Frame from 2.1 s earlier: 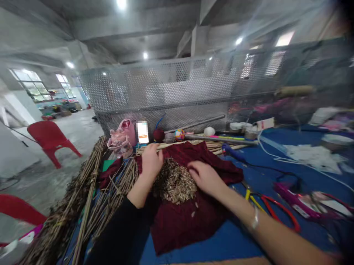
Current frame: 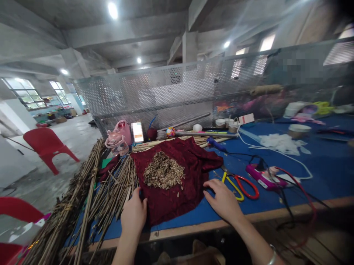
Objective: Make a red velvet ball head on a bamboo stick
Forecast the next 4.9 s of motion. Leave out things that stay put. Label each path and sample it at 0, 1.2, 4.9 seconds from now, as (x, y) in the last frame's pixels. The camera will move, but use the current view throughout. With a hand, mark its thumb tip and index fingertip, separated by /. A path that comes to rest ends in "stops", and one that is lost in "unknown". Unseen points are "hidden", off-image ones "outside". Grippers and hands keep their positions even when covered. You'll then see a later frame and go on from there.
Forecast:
dark red velvet cloth: (174, 179) (179, 177) (184, 178)
blue hot glue gun: (216, 145) (216, 145) (223, 139)
left hand: (145, 198)/(141, 190) (212, 193)/(212, 195) (217, 217)/(212, 205)
right hand: (206, 191)/(203, 188) (220, 155)/(221, 148) (232, 144)/(227, 142)

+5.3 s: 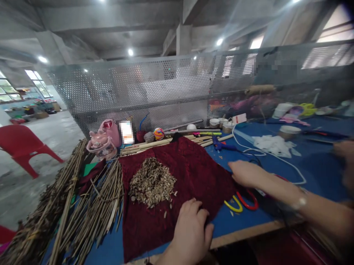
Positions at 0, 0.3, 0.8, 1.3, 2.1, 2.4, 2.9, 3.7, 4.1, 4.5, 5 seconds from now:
scissors with red and yellow handles: (238, 199) (235, 200) (280, 237) outside outside outside (220, 264) (234, 262) (233, 258) outside outside
left hand: (212, 227)/(210, 215) (215, 242)/(215, 230) (196, 246)/(198, 234) (189, 224)/(189, 228) (191, 224)/(193, 230) (191, 225)/(193, 230) (191, 225)/(192, 231) (203, 229)/(208, 233) (191, 210)/(204, 217) (189, 215)/(194, 221) (190, 236)/(193, 231)

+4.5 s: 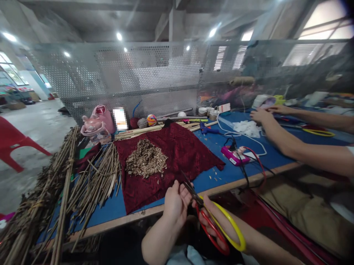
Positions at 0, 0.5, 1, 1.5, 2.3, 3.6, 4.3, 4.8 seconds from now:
scissors with red and yellow handles: (204, 205) (199, 206) (197, 208) (196, 207) (192, 198) (190, 193) (190, 194) (195, 194)
left hand: (177, 179)/(181, 182) (178, 192)/(180, 188) (179, 187)/(182, 189) (179, 185)/(179, 181) (179, 186)/(182, 188) (176, 185)/(180, 187) stops
right hand: (198, 193)/(202, 221) (198, 195)/(192, 208) (194, 195)/(188, 207) (192, 197)/(190, 209) (187, 184)/(185, 198) (185, 178)/(183, 198) (189, 180)/(181, 201) (193, 179)/(186, 195)

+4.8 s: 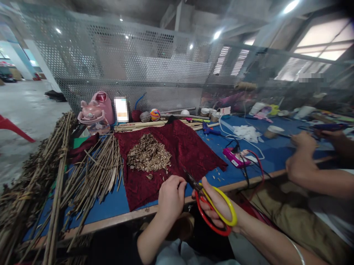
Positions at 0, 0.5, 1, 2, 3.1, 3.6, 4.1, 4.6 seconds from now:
scissors with red and yellow handles: (202, 193) (197, 181) (198, 182) (191, 167) (192, 163) (184, 158) (183, 153) (181, 149)
right hand: (201, 178)/(192, 194) (195, 165)/(189, 186) (195, 168)/(190, 188) (186, 151)/(186, 170) (186, 149)/(184, 167) (179, 145)/(182, 161) (177, 138)/(178, 155) (176, 135)/(178, 152)

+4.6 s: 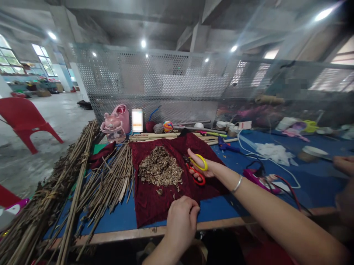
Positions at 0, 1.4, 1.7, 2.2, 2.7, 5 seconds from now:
scissors with red and yellow handles: (194, 165) (195, 163) (193, 161) (192, 162) (191, 161) (193, 157)
right hand: (189, 150)/(190, 168) (196, 148)/(188, 163) (191, 147)/(186, 163) (188, 147)/(186, 166) (185, 149)/(184, 162) (188, 151)/(190, 161)

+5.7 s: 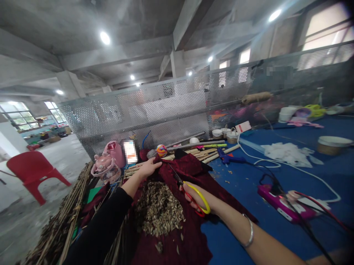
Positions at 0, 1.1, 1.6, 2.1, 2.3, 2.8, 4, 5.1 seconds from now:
scissors with red and yellow handles: (188, 190) (194, 188) (201, 191) (219, 197) (220, 199) (210, 199) (190, 191) (193, 193)
left hand: (163, 163)/(165, 160) (162, 163)/(165, 157) (168, 171)/(171, 166) (169, 168)/(170, 165) (169, 167)/(170, 164) (165, 168)/(167, 163) (164, 166)/(165, 163) (156, 162)/(151, 160)
right hand: (181, 183)/(182, 192) (186, 179)/(188, 192) (193, 179)/(192, 194) (212, 184)/(210, 201) (210, 184)/(212, 203) (198, 183)/(200, 204) (185, 180)/(181, 191) (185, 185)/(186, 193)

